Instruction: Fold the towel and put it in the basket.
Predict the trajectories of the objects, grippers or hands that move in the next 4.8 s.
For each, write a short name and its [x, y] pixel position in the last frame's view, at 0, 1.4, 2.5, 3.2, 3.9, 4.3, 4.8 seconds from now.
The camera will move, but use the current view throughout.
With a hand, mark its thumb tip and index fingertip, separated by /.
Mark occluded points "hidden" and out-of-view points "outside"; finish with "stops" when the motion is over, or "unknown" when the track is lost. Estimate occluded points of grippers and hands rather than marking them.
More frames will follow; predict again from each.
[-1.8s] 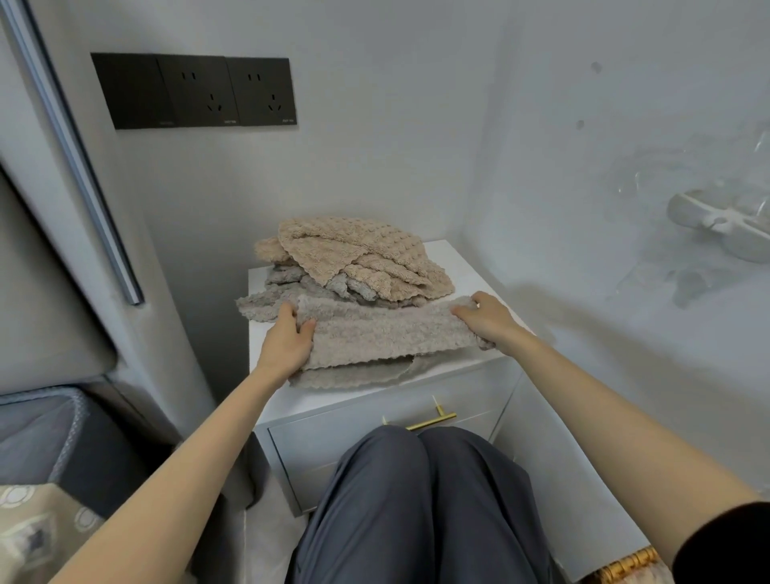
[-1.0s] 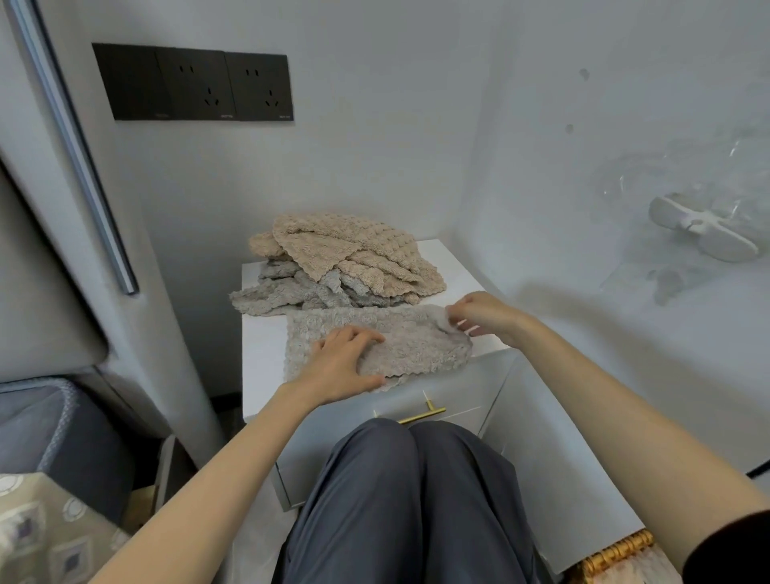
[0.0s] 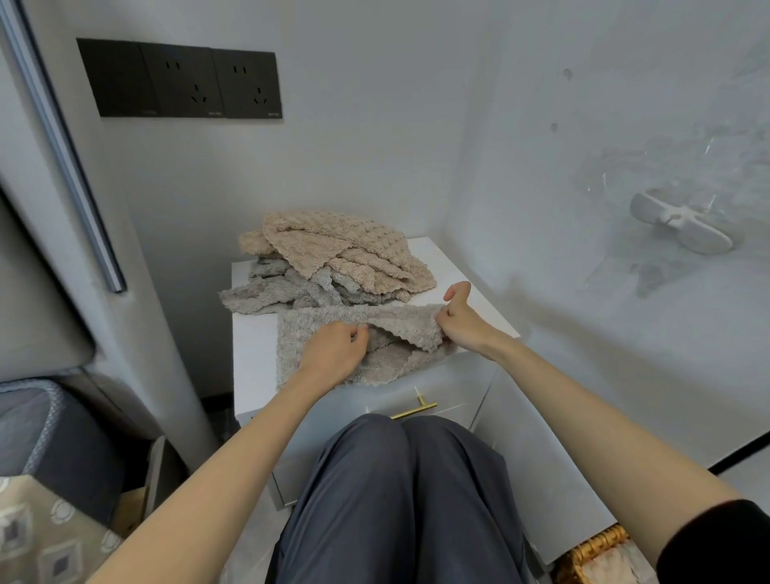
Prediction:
grey textured towel: [371, 340] [372, 346] [376, 348] [433, 339] [447, 318] [448, 311] [449, 306]
left hand: [364, 323]/[351, 355] [296, 375]/[311, 367] [373, 338]/[378, 326] [413, 328]/[423, 316] [423, 337]/[433, 330] [419, 367]/[425, 340] [417, 338]/[405, 345]
right hand: [444, 314]/[445, 304] [443, 348]/[460, 323] [433, 345]/[486, 317] [501, 283]/[483, 273] [455, 269]/[450, 269] [447, 377]/[447, 356] [458, 355]/[450, 343]

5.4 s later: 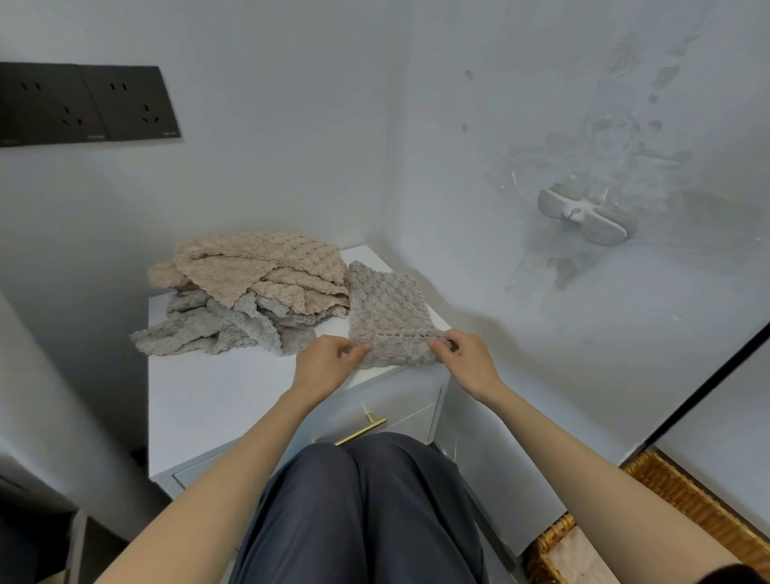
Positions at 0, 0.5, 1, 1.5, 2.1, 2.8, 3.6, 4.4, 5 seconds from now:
grey textured towel: [391, 317] [386, 315] [387, 317] [388, 318] [388, 327] [385, 320] [387, 325] [383, 335] [381, 330]
left hand: [370, 340]/[347, 368] [363, 348]/[345, 372] [363, 344]/[350, 341] [363, 360]/[368, 336] [364, 339]/[342, 364] [359, 339]/[341, 367] [366, 355]/[371, 334] [356, 326]/[336, 353] [358, 326]/[338, 353]
right hand: [429, 340]/[444, 361] [418, 341]/[412, 336] [438, 360]/[406, 336] [424, 343]/[412, 336] [425, 332]/[440, 353] [392, 357]/[383, 329] [420, 347]/[407, 335] [417, 327]/[429, 326] [396, 362]/[387, 336]

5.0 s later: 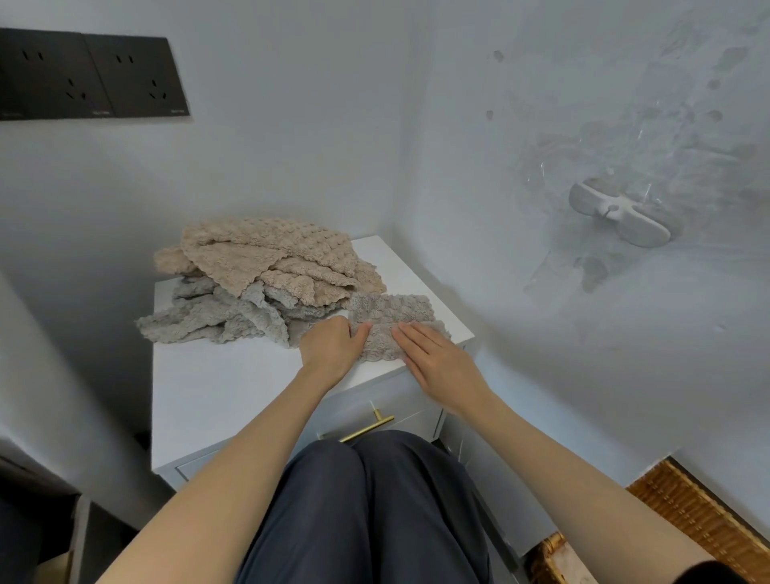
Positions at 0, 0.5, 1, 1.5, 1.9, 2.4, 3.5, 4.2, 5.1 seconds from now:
grey textured towel: [392, 325] [392, 327] [395, 332] [398, 339] [384, 337] [389, 339] [465, 403] [625, 575] outside
left hand: [369, 320]/[347, 348] [366, 339]/[379, 324] [364, 340]/[369, 335] [363, 319]/[349, 344] [360, 321]/[345, 340] [357, 323]/[339, 337] [437, 350]/[424, 358] [611, 498]/[587, 493] [665, 560]/[663, 551]
right hand: [407, 359]/[398, 332] [424, 343]/[404, 319] [434, 336]/[424, 334] [425, 317]/[441, 327] [386, 332]/[379, 314] [416, 335]/[415, 317] [478, 389]/[483, 387] [634, 557]/[648, 559] outside

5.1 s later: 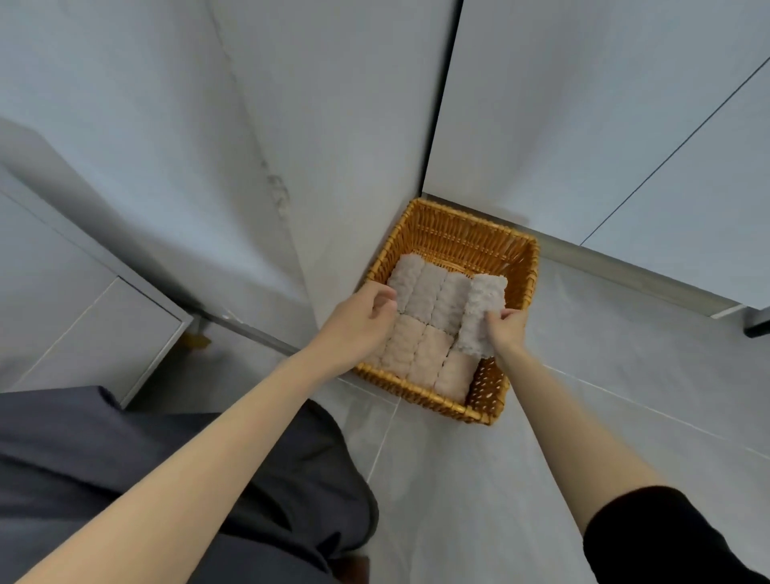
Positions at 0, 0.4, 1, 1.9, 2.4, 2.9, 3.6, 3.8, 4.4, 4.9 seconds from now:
left hand: [394, 296]/[398, 288] [406, 279]/[410, 272] [414, 287]/[419, 282] [405, 298]/[412, 290] [284, 284]/[298, 266] outside outside outside outside unknown
right hand: [492, 314]/[496, 317] [489, 302]/[498, 300] [470, 307]/[476, 291] [445, 309]/[435, 304] [348, 315]/[329, 300] outside outside unknown

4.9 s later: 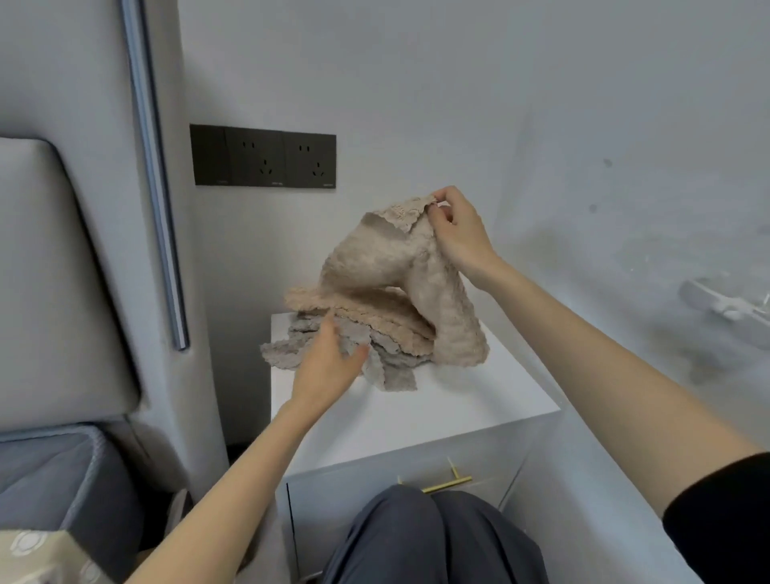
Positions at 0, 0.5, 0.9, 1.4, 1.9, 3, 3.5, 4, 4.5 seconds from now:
beige textured towel: [409, 271] [482, 347] [421, 386] [418, 374] [433, 403] [447, 401] [480, 362] [469, 375] [474, 371]
left hand: [368, 340]/[334, 303] [424, 343]/[427, 333] [358, 340]/[337, 344] [358, 286]/[361, 286] [392, 383]/[398, 379] [387, 394]/[382, 373] [454, 402]/[448, 405] [426, 409]/[424, 422] [458, 423]/[457, 409]
right hand: [434, 203]/[425, 208] [484, 213]/[478, 223] [498, 309]/[494, 316] [497, 330]/[484, 324] [497, 371]/[506, 359] [509, 369]/[513, 362] [517, 293]/[503, 269] [489, 430]/[483, 405] [505, 420]/[495, 414]

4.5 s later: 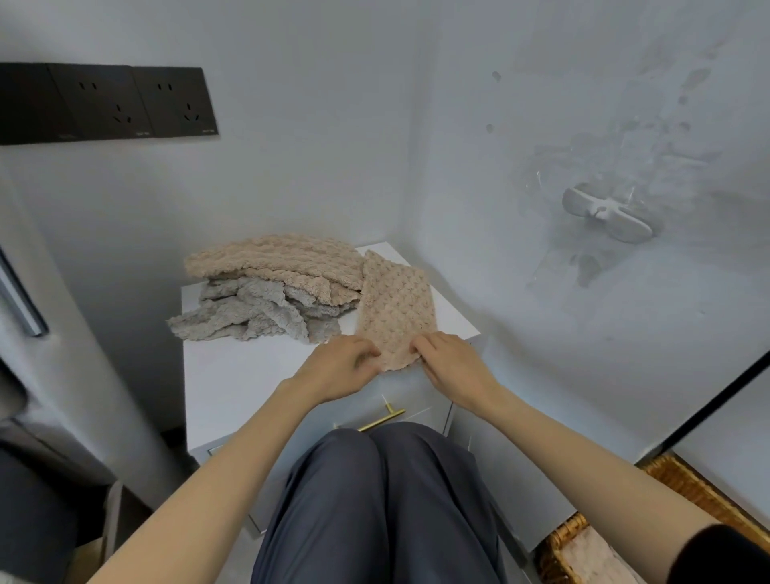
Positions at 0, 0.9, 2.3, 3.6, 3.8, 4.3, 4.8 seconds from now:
left hand: [379, 362]/[380, 350] [383, 320]/[374, 333] [387, 337]/[388, 325] [374, 321]/[361, 343] [373, 319]/[362, 344] [375, 320]/[380, 319] [383, 332]/[376, 329]
right hand: [425, 351]/[417, 347] [446, 326]/[450, 329] [447, 335]/[428, 327] [402, 342]/[390, 326] [410, 352]/[397, 328] [431, 335]/[419, 315] [439, 328]/[426, 330]

